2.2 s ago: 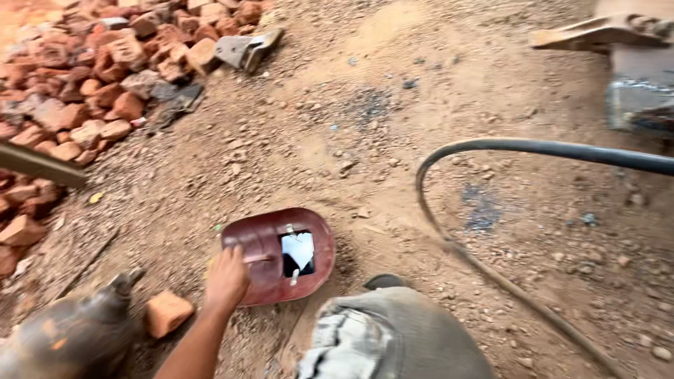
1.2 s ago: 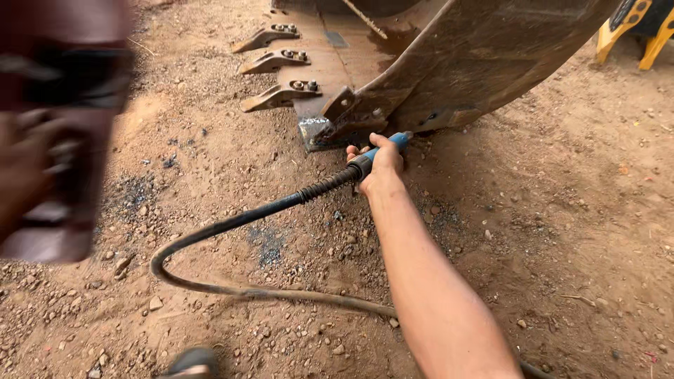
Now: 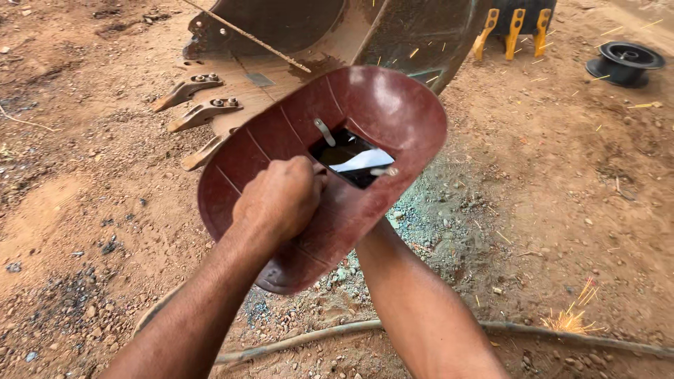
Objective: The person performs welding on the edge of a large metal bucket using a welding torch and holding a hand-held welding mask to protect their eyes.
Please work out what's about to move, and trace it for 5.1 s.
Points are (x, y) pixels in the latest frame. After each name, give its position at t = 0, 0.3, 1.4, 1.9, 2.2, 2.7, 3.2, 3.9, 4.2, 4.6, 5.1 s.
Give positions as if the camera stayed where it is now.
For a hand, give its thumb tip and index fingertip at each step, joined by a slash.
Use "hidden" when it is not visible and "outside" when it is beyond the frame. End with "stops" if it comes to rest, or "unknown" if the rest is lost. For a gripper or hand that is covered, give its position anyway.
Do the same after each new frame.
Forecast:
maroon hand-held welding mask: (322, 177) (256, 137) (228, 157) (229, 165) (229, 170) (230, 179) (234, 166) (284, 183) (312, 203) (315, 205) (317, 207)
blue welding torch with cable: (352, 181) (356, 183) (342, 283) (242, 285) (278, 260) (287, 276) (334, 275) (338, 270) (336, 277) (333, 281) (332, 286)
left hand: (319, 176)/(303, 184) (271, 140)/(262, 155) (246, 174)/(235, 180) (302, 169)/(286, 177) (341, 173)/(322, 179) (305, 177)/(288, 184) (248, 186)/(235, 195) (288, 202)/(275, 198) (311, 219)/(297, 216) (315, 221)/(298, 221) (316, 223)/(303, 221)
right hand: (323, 160)/(315, 168) (354, 156)/(348, 164) (359, 250)/(331, 260) (369, 256)/(333, 259) (410, 272)/(373, 271) (391, 266)/(357, 270) (355, 245)/(326, 258) (361, 238)/(333, 253) (353, 243)/(333, 250) stops

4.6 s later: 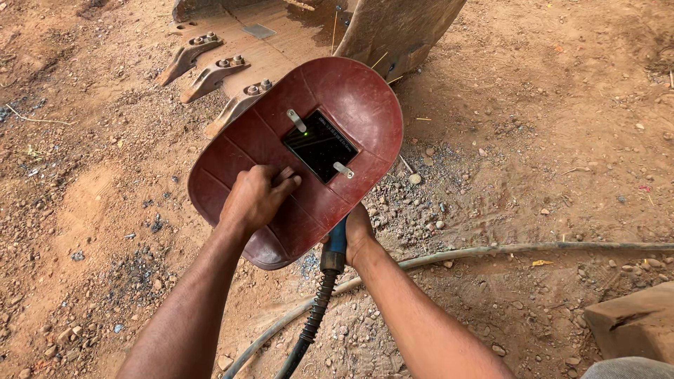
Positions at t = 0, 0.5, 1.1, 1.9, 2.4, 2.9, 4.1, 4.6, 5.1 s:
maroon hand-held welding mask: (296, 162) (298, 163) (299, 165) (302, 167) (303, 168) (230, 131) (309, 163) (306, 166) (304, 170)
blue welding torch with cable: (336, 234) (337, 238) (337, 238) (339, 241) (339, 241) (343, 220) (345, 235) stops
left hand: (298, 178)/(283, 182) (301, 180)/(288, 181) (302, 181)/(288, 184) (305, 181)/(291, 189) (306, 183)/(290, 190) (249, 154)/(251, 176) (311, 177)/(294, 190) (309, 180)/(295, 194) (307, 183)/(294, 193)
right hand: (345, 191)/(328, 203) (345, 194)/(330, 204) (346, 193)/(332, 201) (348, 194)/(333, 199) (350, 194)/(334, 198) (362, 188)/(331, 204) (356, 193)/(339, 203) stops

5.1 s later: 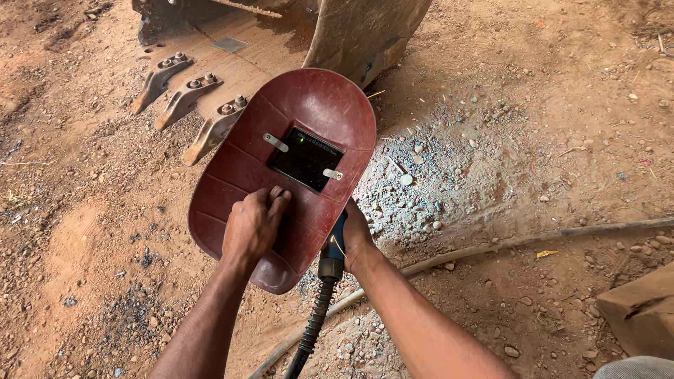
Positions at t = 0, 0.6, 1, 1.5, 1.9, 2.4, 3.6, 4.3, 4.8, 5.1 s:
maroon hand-held welding mask: (282, 179) (281, 179) (282, 180) (252, 168) (197, 170) (231, 162) (172, 165) (184, 160) (299, 158) (296, 160)
blue welding torch with cable: (335, 237) (333, 238) (333, 239) (333, 224) (331, 222) (331, 224) (328, 226) (329, 222) (334, 260) (334, 259)
left hand: (287, 192)/(277, 203) (286, 192)/(276, 205) (287, 193)/(277, 204) (259, 183)/(259, 198) (213, 185)/(225, 214) (243, 179)/(249, 203) (192, 182)/(211, 195) (198, 177)/(215, 204) (296, 179)/(287, 191) (296, 184)/(285, 200)

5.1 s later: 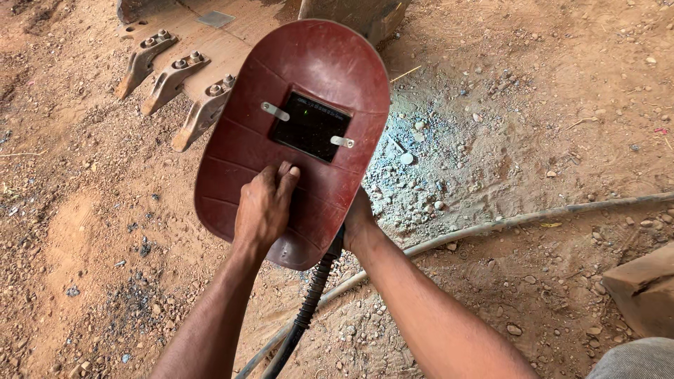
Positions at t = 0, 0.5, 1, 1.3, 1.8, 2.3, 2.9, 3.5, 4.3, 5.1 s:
maroon hand-held welding mask: (293, 143) (286, 149) (184, 137) (172, 165) (222, 136) (230, 134) (292, 151) (289, 153) (287, 155) (206, 135)
blue welding torch with cable: (337, 242) (336, 240) (330, 212) (325, 212) (329, 215) (326, 219) (332, 234) (331, 230) (332, 229) (334, 213)
left hand: (294, 168)/(285, 185) (288, 173)/(281, 195) (203, 152)/(199, 169) (191, 173)/(199, 204) (235, 153)/(235, 180) (243, 152)/(243, 174) (298, 166)/(280, 176) (295, 168)/(278, 180) (293, 170)/(277, 183) (223, 151)/(234, 180)
right hand: (340, 174)/(320, 179) (339, 173)/(316, 179) (348, 176)/(319, 194) (342, 177)/(312, 194) (346, 179)/(318, 198) (341, 182)/(314, 202) (338, 185)/(322, 197) stops

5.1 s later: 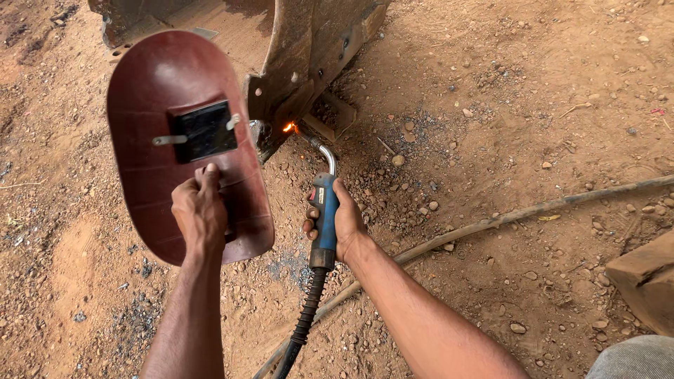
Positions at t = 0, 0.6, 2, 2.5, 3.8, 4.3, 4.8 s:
maroon hand-held welding mask: (190, 149) (273, 154) hidden (169, 152) (232, 157) (249, 153) (188, 139)
blue welding torch with cable: (325, 215) (324, 231) (222, 269) (325, 209) (312, 211) (317, 217) (313, 213)
left hand: (208, 164)/(222, 191) (281, 172)/(269, 177) (240, 128)/(236, 144) (186, 154)/(188, 177) (232, 170)/(225, 168) (244, 163)/(242, 168) (198, 150)/(205, 168)
right hand: (338, 179)/(310, 198) (328, 182)/(308, 186) (381, 168)/(351, 184) (334, 168)/(312, 192) (312, 168)/(297, 195) (315, 171)/(301, 199) (313, 173)/(294, 200)

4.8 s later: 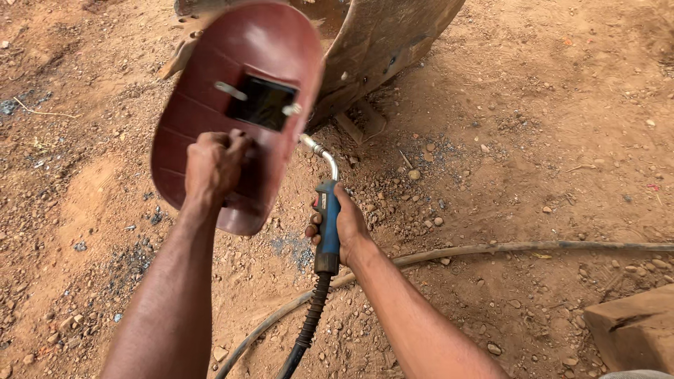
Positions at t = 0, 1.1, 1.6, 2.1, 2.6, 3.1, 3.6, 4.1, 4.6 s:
maroon hand-held welding mask: (238, 118) (294, 156) (295, 159) (295, 160) (295, 161) (294, 161) (294, 163) (290, 157) (223, 123)
left hand: (244, 131)/(243, 149) (290, 165)/(280, 169) (291, 166)/(282, 168) (291, 167)/(282, 170) (291, 168)/(281, 172) (291, 169)/(281, 172) (291, 170)/(281, 174) (285, 161)/(277, 169) (235, 139)/(239, 161)
right hand: (340, 184)/(314, 204) (335, 189)/(320, 204) (333, 191)/(318, 204) (335, 193)/(319, 204) (337, 190)/(321, 202) (336, 190)/(321, 201) (339, 192)/(321, 202) (349, 183)/(328, 202) (353, 181)/(327, 199)

